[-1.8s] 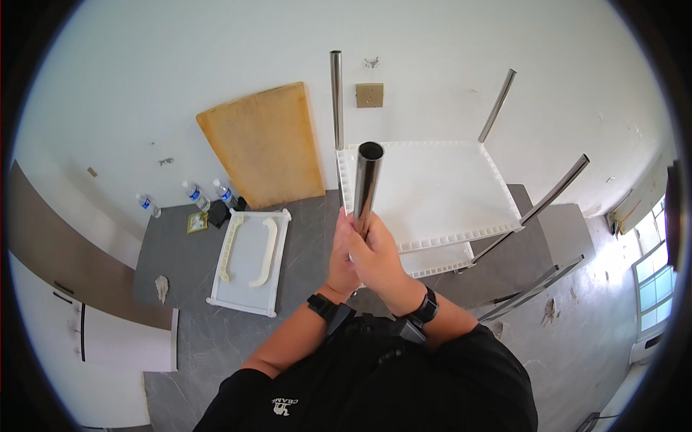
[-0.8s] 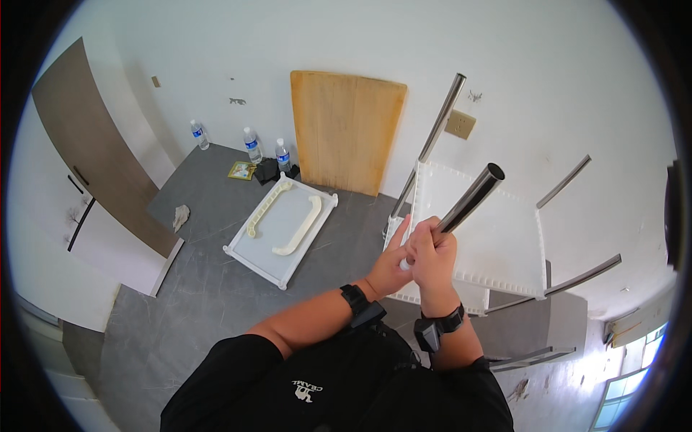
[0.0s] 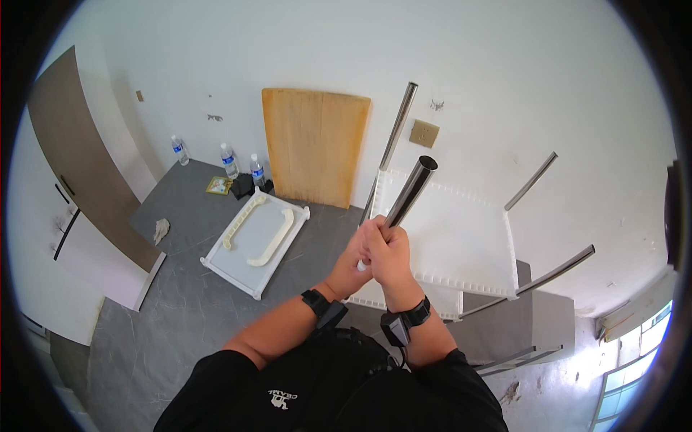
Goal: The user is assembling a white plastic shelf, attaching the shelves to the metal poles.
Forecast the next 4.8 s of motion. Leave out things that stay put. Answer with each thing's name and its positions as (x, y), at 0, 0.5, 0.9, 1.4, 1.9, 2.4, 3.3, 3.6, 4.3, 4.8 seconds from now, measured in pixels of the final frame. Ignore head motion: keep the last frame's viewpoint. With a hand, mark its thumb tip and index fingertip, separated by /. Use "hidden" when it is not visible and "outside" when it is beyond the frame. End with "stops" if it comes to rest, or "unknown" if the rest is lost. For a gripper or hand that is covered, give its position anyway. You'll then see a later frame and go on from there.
white plastic shelf cart: (449, 238) (448, 240) (437, 234) (421, 217) (419, 218) (417, 217) (418, 217) (413, 215) (448, 222) (464, 237)
steel pole: (403, 200) (419, 185) (342, 193) (259, 225) (270, 235) (273, 235) (272, 234) stops
steel pole: (398, 126) (398, 126) (398, 126) (398, 126) (398, 126) (398, 126) (398, 126) (398, 126) (398, 126) (402, 154)
left hand: (381, 263)/(382, 253) (367, 264)/(366, 242) (346, 269)/(347, 246) (247, 248)/(245, 251) (257, 252)/(253, 254) (261, 254)/(258, 255) (265, 258)/(260, 254) (260, 258)/(256, 252) (333, 207)/(334, 197) (385, 212)/(381, 188)
right hand: (364, 224)/(363, 237) (415, 212)/(392, 202) (333, 241)/(333, 223) (365, 238)/(368, 225) (371, 242)/(369, 236) (373, 240)/(371, 237) (374, 241)/(372, 239) (368, 239)/(366, 237) (371, 250)/(372, 250) (424, 296)/(424, 296)

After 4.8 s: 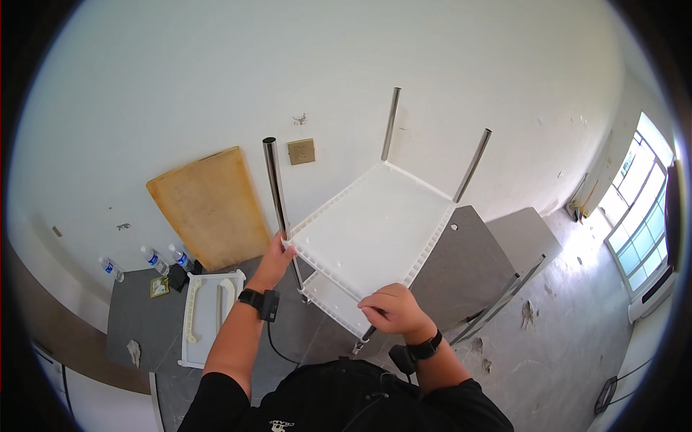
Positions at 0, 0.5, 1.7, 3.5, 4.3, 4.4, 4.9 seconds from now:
white plastic shelf cart: (373, 232) (367, 225) (375, 227) (349, 228) (353, 227) stops
steel pole: (276, 189) (300, 227) (321, 226) (192, 306) (204, 307) stops
left hand: (296, 245)/(284, 224) (326, 285)/(319, 255) (351, 292)/(345, 266) (211, 331)/(211, 337) (223, 334)/(219, 335) (224, 334)/(219, 334) (220, 336)/(209, 328)
right hand: (363, 306)/(363, 307) (429, 258)/(428, 257) (309, 250)/(317, 263) (331, 263)/(334, 268) (343, 264)/(344, 269) (344, 264)/(347, 269) (338, 267)/(339, 274)

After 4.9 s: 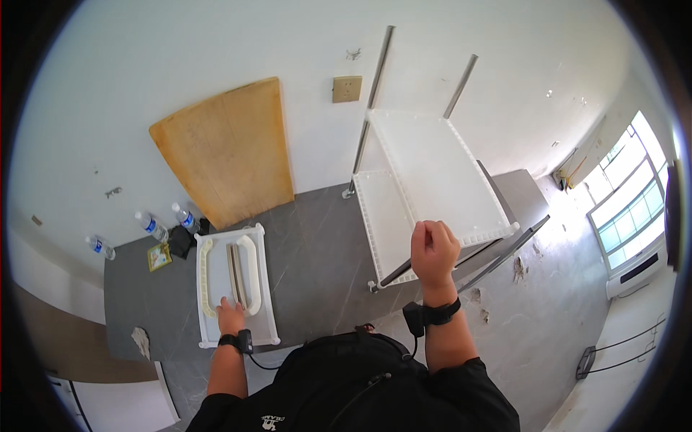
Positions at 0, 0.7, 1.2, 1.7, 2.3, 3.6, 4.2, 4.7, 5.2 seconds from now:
white plastic shelf cart: (438, 181) (433, 188) (429, 181) (447, 189) (484, 168) (430, 191) (422, 191) (419, 187) (417, 188)
steel pole: (381, 67) (381, 67) (317, 157) (372, 173) (528, 199) (222, 278) (223, 273) stops
left hand: (239, 303)/(224, 295) (301, 231)/(284, 214) (354, 223)/(341, 201) (384, 232)/(370, 217) (391, 234)/(372, 215) (228, 300)/(237, 303) (238, 293)/(234, 296) (237, 293)/(226, 288) (247, 296)/(233, 281)
right hand: (421, 221)/(421, 228) (474, 249)/(476, 253) (489, 203)/(491, 197) (361, 204)/(367, 212) (514, 162)/(495, 171) (380, 210)/(378, 208) stops

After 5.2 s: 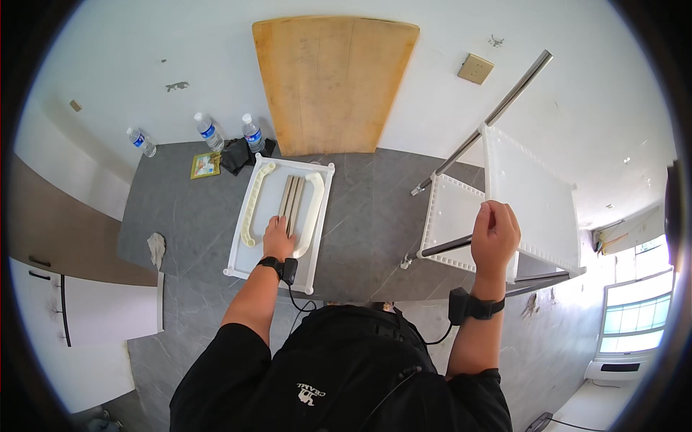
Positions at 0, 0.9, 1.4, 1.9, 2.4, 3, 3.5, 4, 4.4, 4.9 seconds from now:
white plastic shelf cart: (530, 200) (540, 210) (553, 217) (537, 213) (539, 196) (536, 204) stops
steel pole: (283, 203) (272, 211) stops
steel pole: (519, 87) (519, 87) (519, 87) (492, 96) (510, 145) (591, 235) (603, 242) (586, 223) (590, 232) (597, 249)
left hand: (293, 234)/(283, 215) (336, 219)/(329, 205) (408, 178)/(400, 160) (458, 147)/(444, 126) (468, 195)/(469, 181) (478, 248)/(478, 221) (493, 247)/(488, 222) (488, 237)/(480, 214) (482, 242)/(480, 219) (485, 253)/(485, 232)
right hand: (487, 203)/(486, 206) (477, 225)/(477, 229) (474, 239)/(478, 246) (490, 278)/(495, 282) (544, 265)/(545, 268) (500, 233)/(503, 223) (509, 241)/(506, 248) (509, 205)/(509, 231) (498, 219)/(499, 238) (507, 239)/(507, 248)

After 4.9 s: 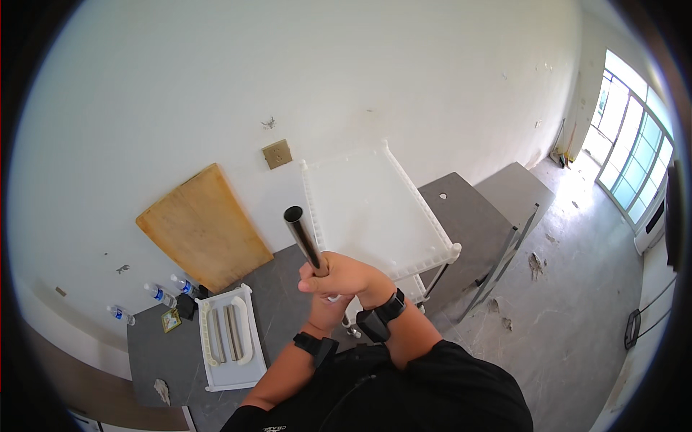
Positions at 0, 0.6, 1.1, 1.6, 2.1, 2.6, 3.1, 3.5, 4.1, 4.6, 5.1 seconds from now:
white plastic shelf cart: (370, 216) (367, 213) (367, 212) (356, 178) (358, 217) (358, 217) (358, 217) (358, 217) (358, 217) (366, 214) (376, 221)
steel pole: (306, 243) (288, 240) (280, 237) (319, 210) (256, 288) (225, 326) (214, 333) (216, 333) stops
left hand: (350, 289)/(343, 272) (351, 283)/(348, 274) (353, 282)/(348, 273) (353, 281)/(342, 266) (297, 338)/(294, 305) (249, 352)/(257, 353) (229, 350)/(228, 354) (239, 354)/(234, 357) (240, 357)/(234, 355) (239, 357)/(230, 350) (249, 338)/(245, 332)
right hand: (296, 280)/(318, 283) (295, 270)/(318, 277) (294, 261)/(312, 273) (295, 222)/(306, 235) (282, 305)/(281, 295) (287, 355)/(281, 344) (329, 361)/(321, 350) (342, 361)/(334, 350) (347, 318)/(344, 314) (332, 280)/(329, 266) (368, 293)/(362, 294)

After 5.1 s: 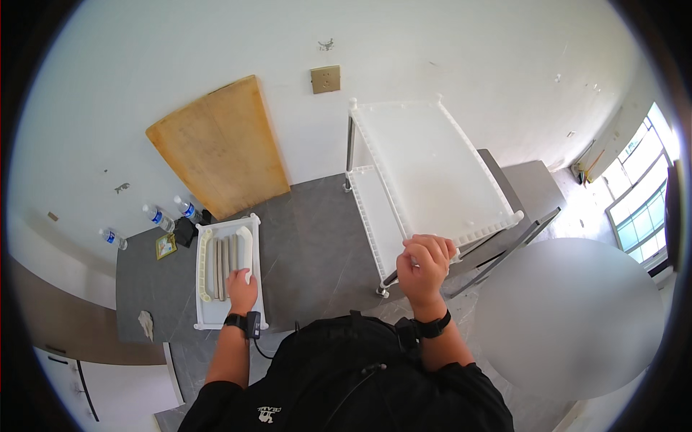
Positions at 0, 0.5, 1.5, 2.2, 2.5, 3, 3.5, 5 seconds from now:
white plastic shelf cart: (430, 176) (422, 177) (419, 175) (418, 173) (417, 175) (420, 176) (409, 174) (412, 189)
left hand: (251, 276)/(247, 268) (310, 213)/(294, 197) (357, 237)/(358, 237) (356, 236)/(357, 227) (358, 237)/(360, 228) (358, 238)/(359, 230) (349, 244)/(352, 234) (373, 248)/(387, 253)
right hand: (410, 250)/(407, 249) (473, 256)/(476, 261) (352, 240)/(340, 223) (353, 224)/(339, 209) (355, 224)/(340, 209) (356, 227)/(341, 213) (338, 254)/(329, 237) (360, 275)/(357, 264)

